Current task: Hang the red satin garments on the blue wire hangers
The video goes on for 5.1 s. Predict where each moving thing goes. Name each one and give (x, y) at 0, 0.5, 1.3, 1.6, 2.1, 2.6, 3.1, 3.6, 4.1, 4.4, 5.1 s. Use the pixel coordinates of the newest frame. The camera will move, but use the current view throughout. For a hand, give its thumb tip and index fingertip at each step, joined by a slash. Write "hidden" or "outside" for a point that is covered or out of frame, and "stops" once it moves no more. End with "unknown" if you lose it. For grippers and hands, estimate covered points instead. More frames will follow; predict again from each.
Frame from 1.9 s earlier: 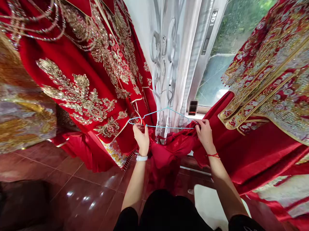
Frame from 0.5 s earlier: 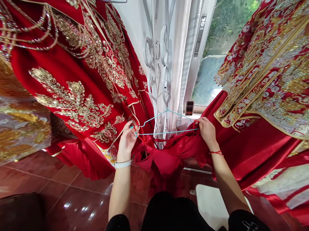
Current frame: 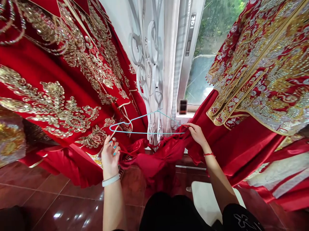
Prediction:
red satin dress: (158, 160) (156, 166) (164, 161) (165, 165) (161, 167) (158, 165) stops
blue wire hanger: (154, 124) (147, 129) (150, 126) (149, 124) (155, 122) (155, 122) (158, 124) (159, 129) (161, 128) (164, 127) (163, 130)
left hand: (113, 143)/(110, 136) (132, 140)/(131, 132) (147, 129)/(149, 134) (150, 145)/(146, 138) (128, 153)/(121, 148) (132, 146)/(120, 136) (129, 146)/(115, 136) (125, 142)/(107, 133) (126, 139)/(115, 130) (130, 135)/(121, 125) (142, 132)/(146, 122)
right hand: (189, 128)/(182, 126) (182, 134)/(181, 138) (190, 132)/(191, 135) (191, 138)/(192, 140) (192, 139)/(192, 134) (179, 140)/(178, 133) (175, 133)/(173, 131) (176, 135)/(174, 129) (177, 135)/(178, 130) (180, 131)/(181, 130) (178, 132)/(179, 131)

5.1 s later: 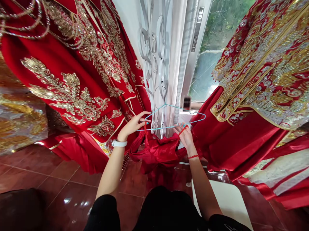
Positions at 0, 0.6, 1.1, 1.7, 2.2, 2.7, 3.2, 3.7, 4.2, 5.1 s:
red satin dress: (159, 155) (166, 155) (168, 151) (168, 150) (164, 151) (163, 151) (163, 153) (161, 154) (160, 151) (162, 149)
blue wire hanger: (168, 117) (166, 115) (166, 115) (164, 115) (163, 116) (162, 117) (162, 119) (160, 120) (159, 118) (162, 115)
left hand: (147, 124)/(150, 115) (144, 123)/(144, 125) (141, 121)/(140, 124) (144, 122)/(144, 124) (141, 123)/(139, 116) (138, 155)/(138, 150) (128, 139)/(128, 139) (125, 134)/(126, 129) (134, 120)/(136, 115) (140, 122)/(141, 119)
right hand: (181, 126)/(182, 125) (191, 124)/(194, 129) (196, 111)/(199, 116) (185, 112)/(187, 115) (183, 112)/(179, 112) (184, 115)/(180, 109) (187, 117)/(180, 111) (187, 118)/(180, 111) (186, 118)/(179, 110) (191, 125)/(193, 119)

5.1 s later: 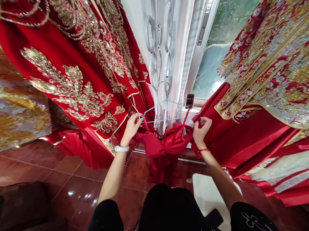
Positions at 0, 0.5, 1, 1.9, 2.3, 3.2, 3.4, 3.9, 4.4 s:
left hand: (143, 118)/(144, 115) (144, 118)/(144, 115) (144, 116)/(144, 115) (145, 117)/(145, 117) (145, 118)/(145, 113) (133, 127)/(133, 128) (129, 122)/(129, 122) (138, 109)/(140, 111) (141, 110)/(143, 110)
right hand: (195, 122)/(197, 116) (193, 131)/(191, 126) (204, 113)/(210, 106) (191, 110)/(196, 98) (189, 114)/(188, 108) (192, 107)/(192, 112) (194, 108)/(194, 113) (194, 108)/(194, 112) (152, 120)/(150, 117)

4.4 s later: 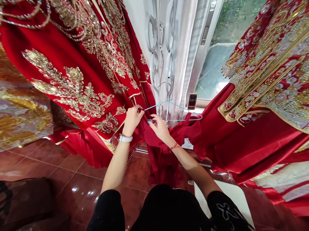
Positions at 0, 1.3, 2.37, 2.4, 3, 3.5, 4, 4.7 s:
red satin dress: (165, 146) (164, 148) (164, 147) (165, 146) (169, 146) (172, 149) (172, 147) (168, 148)
left hand: (142, 112)/(144, 112) (134, 130)/(128, 124) (143, 119)/(144, 114) (143, 119)/(144, 114) (199, 111)/(201, 113) (197, 109)/(199, 110) (192, 108)/(194, 105) (189, 109)/(189, 108)
right hand: (153, 123)/(151, 119) (145, 121)/(145, 119) (193, 123)/(194, 120) (200, 124)/(202, 121) (205, 121)/(203, 117) (204, 113)/(201, 108) (194, 115)/(190, 112) (191, 124)/(193, 113)

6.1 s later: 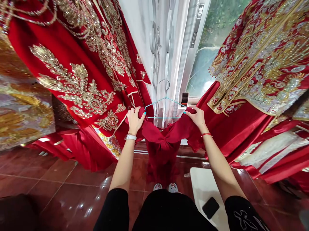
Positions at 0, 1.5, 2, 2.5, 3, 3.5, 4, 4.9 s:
red satin dress: (163, 142) (163, 142) (163, 142) (163, 142) (164, 141) (164, 141) (165, 147) (164, 149)
right hand: (185, 112)/(186, 109) (200, 117)/(202, 106) unknown

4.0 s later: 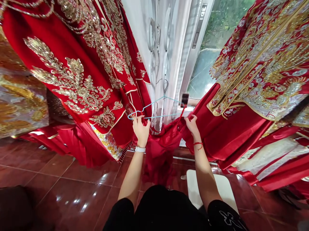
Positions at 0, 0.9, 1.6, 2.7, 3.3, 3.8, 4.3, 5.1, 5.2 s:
red satin dress: (162, 148) (161, 150) (162, 151) (155, 157) (157, 156) (153, 151) stops
left hand: (145, 121)/(142, 117) (140, 116)/(139, 122) (144, 118)/(144, 119) (128, 141)/(126, 133) (133, 138)/(133, 133) (132, 136)/(132, 133) (134, 135)/(133, 132) (133, 120)/(132, 117) (136, 118)/(134, 116)
right hand: (187, 118)/(192, 114) (189, 109)/(188, 109) (181, 114)/(180, 117) (181, 132)/(179, 128) (183, 132)/(183, 129) (171, 119)/(172, 116) (175, 122)/(176, 121) (180, 124)/(181, 122) (180, 124)/(181, 123)

